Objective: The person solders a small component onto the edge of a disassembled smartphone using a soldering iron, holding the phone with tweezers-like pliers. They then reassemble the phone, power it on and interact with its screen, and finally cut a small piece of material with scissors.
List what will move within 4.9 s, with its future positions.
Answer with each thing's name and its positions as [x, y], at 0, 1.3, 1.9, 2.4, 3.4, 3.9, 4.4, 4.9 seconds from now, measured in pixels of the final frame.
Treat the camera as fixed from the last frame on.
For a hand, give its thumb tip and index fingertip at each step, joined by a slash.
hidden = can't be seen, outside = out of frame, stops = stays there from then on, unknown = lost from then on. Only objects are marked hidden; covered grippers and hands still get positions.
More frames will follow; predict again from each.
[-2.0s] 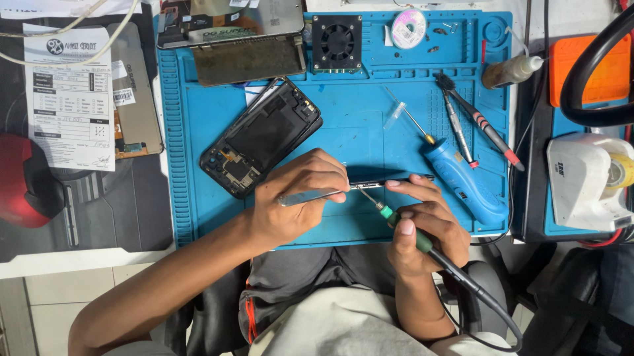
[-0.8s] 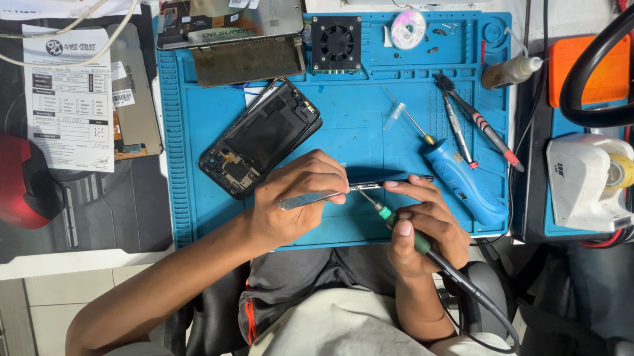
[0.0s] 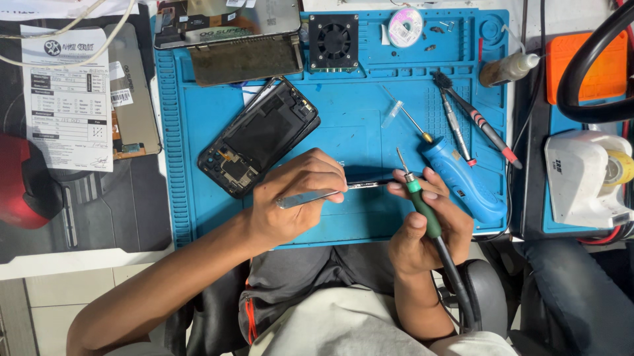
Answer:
green-handled soldering iron: [426, 214] [414, 270] [387, 239] [384, 234] [378, 281] [369, 284] [371, 281] [377, 285]
black smartphone with working screen: [365, 184] [334, 274] [327, 276] [318, 283] [341, 288] [338, 303] stops
metal tweezers: [310, 197] outside [275, 343] outside [263, 327] stops
small clear plastic parts strip: [392, 114] [392, 114] [392, 114] [392, 114] [392, 114] [392, 114] [378, 129] [367, 167]
left hand: [335, 186]/[341, 185] [337, 243]/[302, 260] [324, 239]/[296, 246] [308, 246]/[289, 244] [289, 188]/[280, 176] [343, 169]/[329, 146] [373, 142]/[366, 130] [371, 187]/[363, 173]
right hand: [416, 214]/[431, 195] [397, 258]/[411, 240] [348, 231]/[368, 226] [351, 224]/[363, 219] [354, 262]/[359, 263] [349, 273]/[352, 272] [358, 272]/[354, 272] [357, 276]/[360, 276]

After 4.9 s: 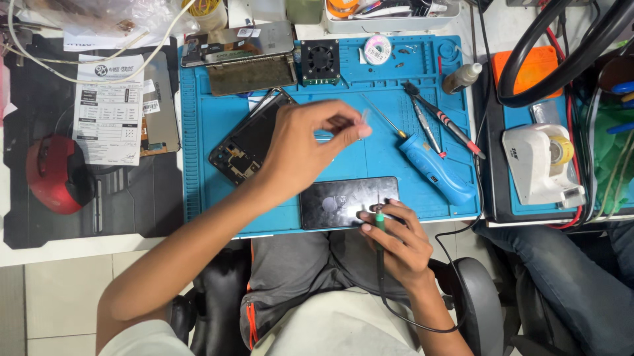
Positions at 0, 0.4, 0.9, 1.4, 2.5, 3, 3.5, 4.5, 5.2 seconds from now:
green-handled soldering iron: [380, 231] [410, 183] [402, 158] [377, 156] [370, 165] [375, 162] [388, 190] [391, 212] [398, 201]
small clear plastic parts strip: [365, 119] [368, 145] [357, 149] [346, 148] [345, 156] [341, 154] stops
left hand: [368, 129]/[362, 122] [377, 157]/[371, 133] [353, 139]/[349, 137] [342, 152]/[342, 142] [338, 163]/[343, 155] [325, 171]/[336, 160] [316, 182]/[327, 171] [310, 163]/[325, 162] [322, 195]/[336, 190]
right hand: [363, 229]/[366, 222] [372, 177]/[401, 163] [371, 153]/[389, 136] [357, 155]/[357, 137] [358, 162]/[352, 146] [366, 159]/[360, 144] [367, 187]/[370, 174] [369, 237]/[374, 197] [372, 221]/[383, 183]

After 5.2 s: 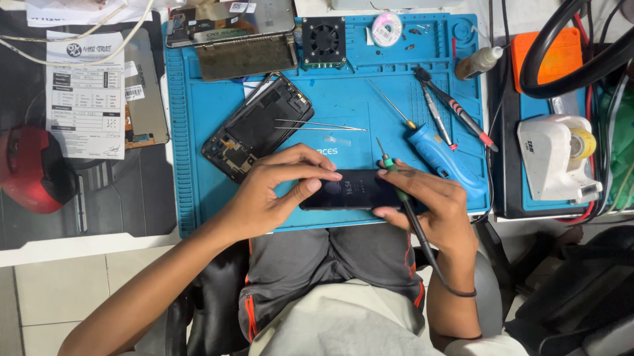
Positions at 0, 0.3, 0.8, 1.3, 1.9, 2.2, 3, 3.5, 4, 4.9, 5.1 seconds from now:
green-handled soldering iron: [401, 191] [403, 172] [402, 163] [400, 165] [401, 165] [401, 167] [408, 210] [408, 208] [408, 205] stops
black smartphone with working screen: [349, 190] [348, 178] [350, 166] [348, 167] [349, 166] [349, 167] [349, 190] stops
left hand: [322, 186]/[337, 180] [319, 191]/[337, 173] [333, 186]/[344, 160] [336, 187]/[341, 163] [324, 184]/[336, 161] [319, 176]/[336, 162] [303, 176]/[324, 167] [322, 168]/[324, 162] [328, 165]/[329, 153] [315, 161]/[320, 155] [313, 166]/[323, 158]
right hand: [373, 211]/[385, 172] [377, 177]/[388, 152] [374, 165]/[386, 141] [371, 165]/[386, 141] [373, 167]/[387, 142] [374, 167]/[388, 144] [377, 214]/[394, 189] [376, 211]/[394, 184] [377, 209]/[395, 182] stops

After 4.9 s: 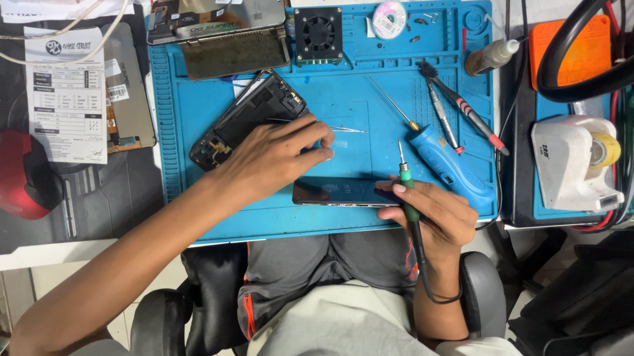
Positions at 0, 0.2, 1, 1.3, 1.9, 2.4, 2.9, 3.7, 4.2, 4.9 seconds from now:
green-handled soldering iron: [410, 208] [410, 208] [412, 181] [411, 173] [412, 174] [413, 175] [414, 176] [413, 180] stops
black smartphone with working screen: [348, 192] [347, 192] [346, 179] [347, 174] [348, 175] [348, 176] [349, 176] [349, 181] stops
left hand: [313, 161]/[318, 155] [311, 166]/[321, 158] [305, 194]/[342, 189] [303, 184]/[338, 179] [310, 187]/[326, 171] [323, 185]/[325, 163] [337, 186]/[333, 174] [340, 192]/[335, 178] stops
right hand: [378, 213]/[397, 182] [377, 212]/[398, 181] [383, 180]/[396, 160] [383, 173]/[395, 149] [381, 176]/[396, 150] [382, 173]/[397, 149] [382, 176]/[398, 150] [382, 184]/[396, 158] stops

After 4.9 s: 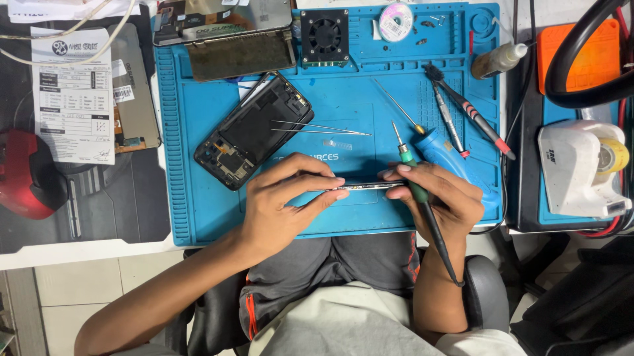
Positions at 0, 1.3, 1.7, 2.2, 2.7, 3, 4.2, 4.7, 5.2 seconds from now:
left hand: [343, 194]/[338, 181] [341, 191]/[338, 183] [340, 193]/[337, 184] [339, 194]/[336, 186] [338, 193]/[330, 185] [343, 188]/[329, 184] [344, 191]/[324, 186] [336, 193]/[335, 186] [333, 188]/[337, 185]

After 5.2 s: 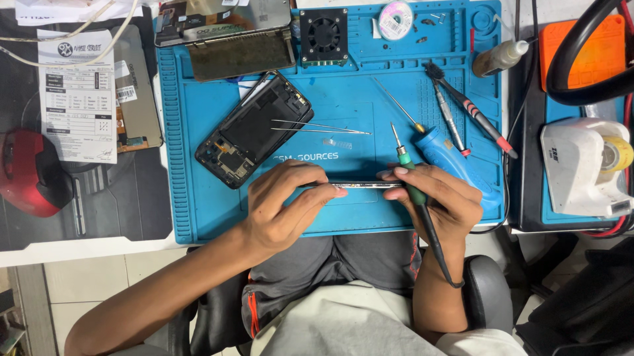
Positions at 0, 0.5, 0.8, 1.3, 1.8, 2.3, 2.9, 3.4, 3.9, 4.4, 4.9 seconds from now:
green-handled soldering iron: [415, 190] [415, 190] [415, 190] [415, 190] [416, 191] [417, 191] [451, 216] [418, 222] [415, 239] [410, 239] [409, 239]
black smartphone with working screen: [352, 185] [352, 185] [352, 185] [352, 186] [352, 186] [353, 185] [361, 185] [360, 179] [365, 187] [373, 185] [373, 185]
left hand: [334, 187]/[337, 183] [338, 193]/[339, 184] [334, 194]/[339, 182] [329, 197]/[342, 188] [317, 202]/[333, 187] [326, 203]/[330, 188] [317, 197]/[329, 187] [325, 195]/[334, 178] [326, 205]/[335, 190] stops
right hand: [381, 191]/[398, 167] [381, 192]/[398, 166] [383, 192]/[398, 166] [381, 193]/[398, 167] [383, 192]/[400, 168] [383, 192]/[399, 168] [426, 217]/[446, 186] [404, 220]/[424, 204] [408, 232]/[419, 225] [394, 225]/[409, 222] [390, 225]/[408, 222]

